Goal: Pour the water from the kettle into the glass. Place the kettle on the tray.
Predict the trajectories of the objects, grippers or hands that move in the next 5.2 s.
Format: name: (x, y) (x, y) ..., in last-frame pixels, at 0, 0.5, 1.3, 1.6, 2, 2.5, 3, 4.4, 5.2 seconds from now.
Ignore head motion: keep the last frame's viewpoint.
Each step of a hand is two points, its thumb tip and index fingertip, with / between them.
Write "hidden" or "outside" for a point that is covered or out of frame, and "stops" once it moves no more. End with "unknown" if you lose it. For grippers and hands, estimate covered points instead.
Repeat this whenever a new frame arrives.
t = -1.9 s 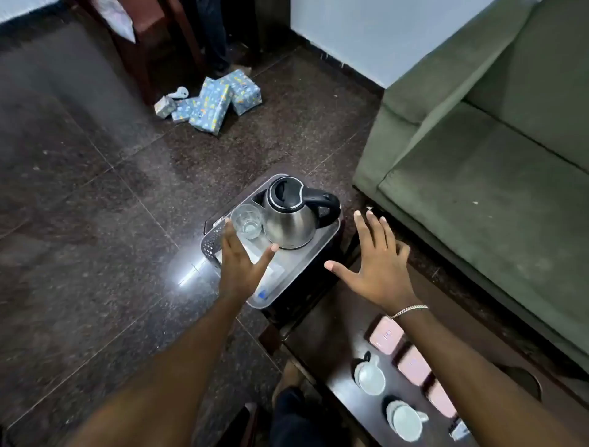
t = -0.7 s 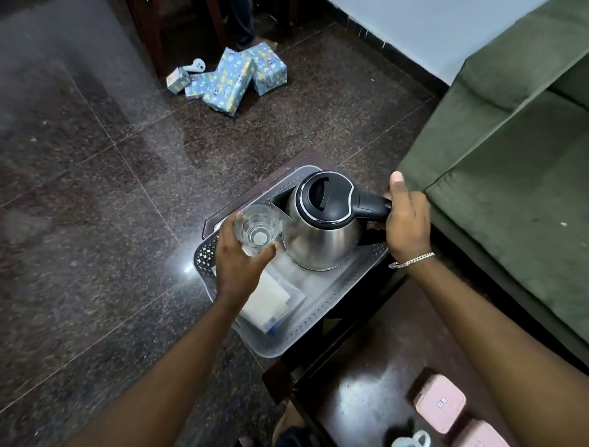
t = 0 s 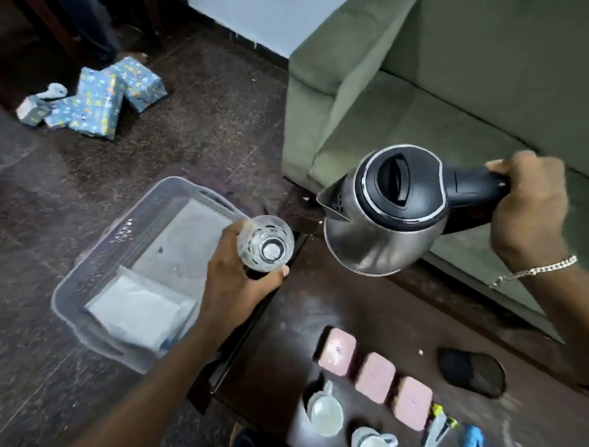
steel electric kettle: (391, 210) (494, 294) (493, 317) (491, 316) (489, 316) (487, 315) (490, 315) (473, 275) (216, 212)
clear drinking glass: (266, 244) (390, 305) (404, 312) (404, 312) (405, 310) (404, 310) (404, 310) (399, 307) (399, 307)
left hand: (287, 272)/(256, 228) (392, 330)/(383, 285) (405, 335)/(397, 293) (404, 334)/(397, 293) (403, 333)/(398, 293) (403, 333)/(398, 294) (404, 333)/(398, 294) (367, 303)/(345, 248) (166, 292)/(147, 253)
right hand: (488, 171)/(464, 173) (555, 254)/(586, 284) (505, 287)/(535, 311) (504, 287)/(533, 311) (502, 288)/(533, 311) (500, 286)/(527, 310) (511, 286)/(531, 309) (570, 251)/(550, 272) (272, 167)/(275, 192)

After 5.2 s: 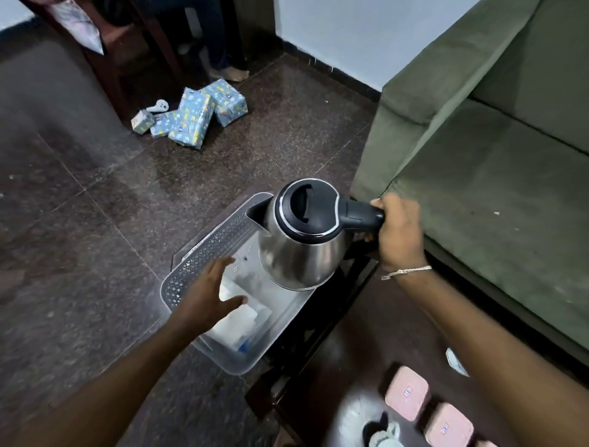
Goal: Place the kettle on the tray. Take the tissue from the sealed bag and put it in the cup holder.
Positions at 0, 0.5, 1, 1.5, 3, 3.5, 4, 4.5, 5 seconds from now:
steel electric kettle: (306, 232) (277, 238) (276, 240) stops
clear zip bag with blue seal: (242, 321) (242, 321) (235, 319) (230, 308) outside outside outside outside outside
white folded tissue: (237, 322) (237, 322) (229, 320) (225, 311) outside outside outside (573, 421) outside
left hand: (249, 299)/(236, 261) (227, 310)/(228, 269) (226, 294)/(228, 284) (225, 293)/(216, 294) outside/(562, 373) (549, 427)/(583, 439) outside outside (568, 434)/(585, 408)
right hand: (375, 198)/(372, 222) (327, 208)/(313, 222) (323, 211)/(309, 222) (317, 295)/(308, 295) outside outside outside outside outside/(575, 406)

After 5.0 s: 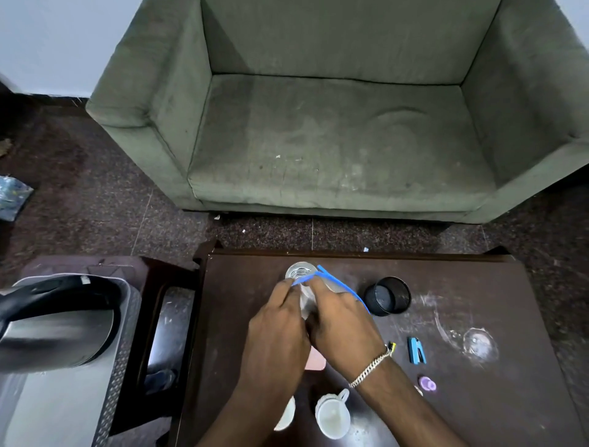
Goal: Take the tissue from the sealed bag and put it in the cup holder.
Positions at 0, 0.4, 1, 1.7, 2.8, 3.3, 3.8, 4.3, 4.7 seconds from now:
clear zip bag with blue seal: (324, 293) (316, 320) (322, 319) (324, 324) (306, 310) (339, 285) (329, 290) (334, 292) (325, 291)
white folded tissue: (308, 300) (359, 295) (437, 281) (395, 293) (401, 291) stops
left hand: (301, 309)/(309, 280) (285, 318)/(295, 297) (289, 335)/(303, 306) (294, 327)/(304, 305) (279, 288)/(275, 290) (303, 305)/(302, 283) (303, 303)/(280, 257) (296, 288)/(298, 276) (280, 262)/(267, 281)
right hand: (315, 315)/(302, 285) (371, 298)/(373, 294) (463, 277)/(458, 269) (403, 290)/(397, 283) (338, 346)/(339, 343) (390, 261)/(393, 231) (363, 296)/(366, 262) (372, 288)/(367, 269) (373, 257)/(375, 276)

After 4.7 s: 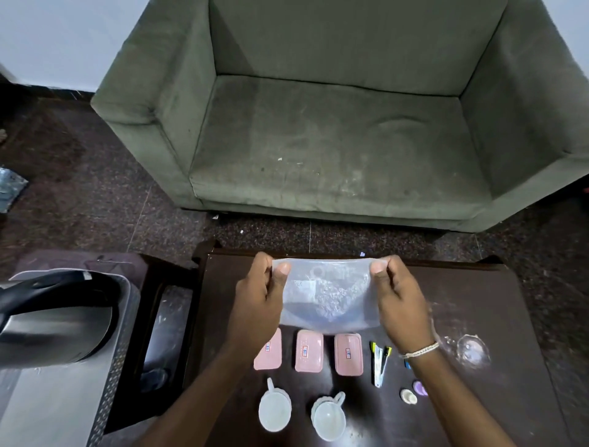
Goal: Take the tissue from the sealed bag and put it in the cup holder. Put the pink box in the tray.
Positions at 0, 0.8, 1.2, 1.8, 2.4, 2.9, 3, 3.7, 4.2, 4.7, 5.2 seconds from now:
clear zip bag with blue seal: (328, 294) (21, 429) (24, 420) (31, 415) (36, 434) stops
pink lidded box: (269, 351) (269, 351) (269, 351) (269, 351) (269, 351) (268, 347) (272, 347) (267, 343) (193, 341) (17, 424) (32, 420)
pink lidded box: (309, 351) (309, 351) (309, 351) (309, 351) (309, 351) (309, 351) (308, 349) (305, 347) (231, 339) (52, 413) (73, 419)
left hand: (284, 264)/(271, 283) outside (8, 423)/(3, 400) (42, 442)/(36, 402) (87, 396)/(48, 410) (268, 376)/(266, 331) (273, 381)/(272, 326) (269, 371)/(273, 327) (196, 372)/(194, 316) outside/(27, 388) outside/(42, 383)
right hand: (375, 262)/(376, 280) (83, 412)/(74, 411) (66, 416)/(68, 412) (45, 417)/(53, 410) (133, 387)/(135, 374) (319, 365)/(320, 338) (318, 372)/(319, 331) (307, 373)/(314, 327) (224, 375)/(240, 312) outside/(63, 383) (70, 443)/(80, 385)

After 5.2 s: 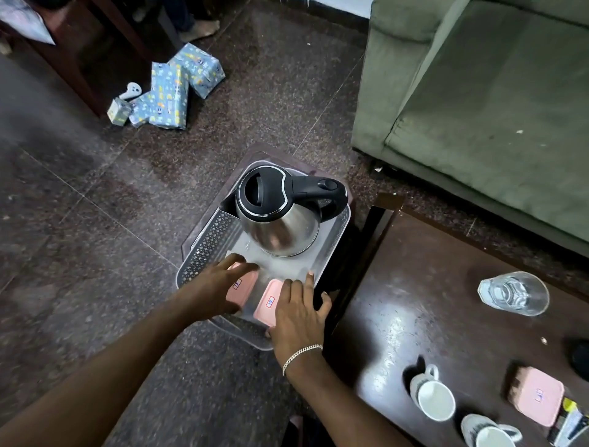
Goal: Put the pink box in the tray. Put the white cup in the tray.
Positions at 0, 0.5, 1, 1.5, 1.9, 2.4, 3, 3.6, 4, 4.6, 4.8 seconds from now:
white cup: (433, 398) (433, 398) (433, 398) (433, 398) (438, 396) (392, 349) (224, 249) (239, 240) (237, 239) (235, 244) (235, 244)
white cup: (488, 433) (488, 433) (488, 433) (488, 433) (486, 439) (449, 366) (302, 269) (296, 268) (294, 268) (299, 269) (299, 269)
left hand: (238, 312)/(259, 263) (242, 318)/(257, 260) (387, 359)/(372, 301) (460, 436)/(448, 372) (446, 421)/(441, 372) (402, 377)/(394, 328) (239, 267)/(221, 233) (246, 256)/(236, 227) (250, 259)/(236, 224) (380, 311)/(356, 284) (478, 369)/(464, 316)
right hand: (271, 322)/(287, 281) (257, 330)/(288, 274) (417, 352)/(431, 325) outside/(518, 426) outside/(493, 423) (438, 397)/(457, 353) (295, 292)/(307, 253) (288, 287)/(304, 260) (282, 285)/(307, 258) (400, 323)/(426, 295) (484, 371)/(510, 345)

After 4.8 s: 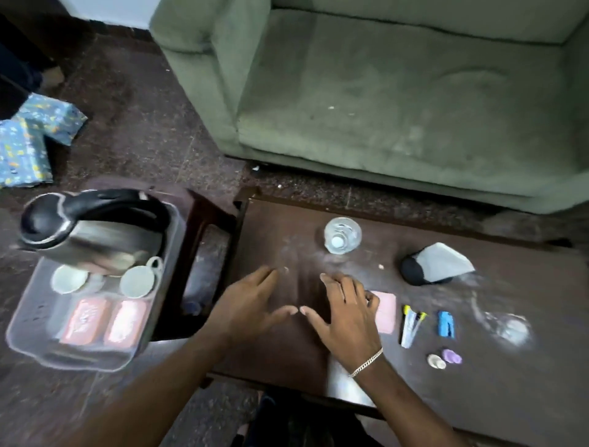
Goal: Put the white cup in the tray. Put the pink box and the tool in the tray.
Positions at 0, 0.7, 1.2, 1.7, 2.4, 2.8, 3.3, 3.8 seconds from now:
pink lidded box: (384, 312) (386, 314) (336, 303) (132, 300) (54, 321) (63, 319) (48, 313) (48, 313)
yellow-tipped stapler tool: (411, 325) (416, 317) (379, 298) (182, 286) (119, 307) (113, 313) (118, 326) (118, 326)
left hand: (295, 308)/(284, 269) (378, 335)/(389, 288) (331, 321)/(340, 273) (127, 330)/(131, 267) (40, 337)/(51, 295) (43, 325)/(58, 291) (58, 311)/(45, 310) (264, 309)/(259, 284)
right hand: (305, 307)/(324, 279) (409, 329)/(414, 316) (372, 311)/(380, 292) (170, 300)/(182, 274) (105, 327)/(120, 302) (110, 315)/(124, 299) (101, 311)/(127, 295) (310, 309)/(326, 296)

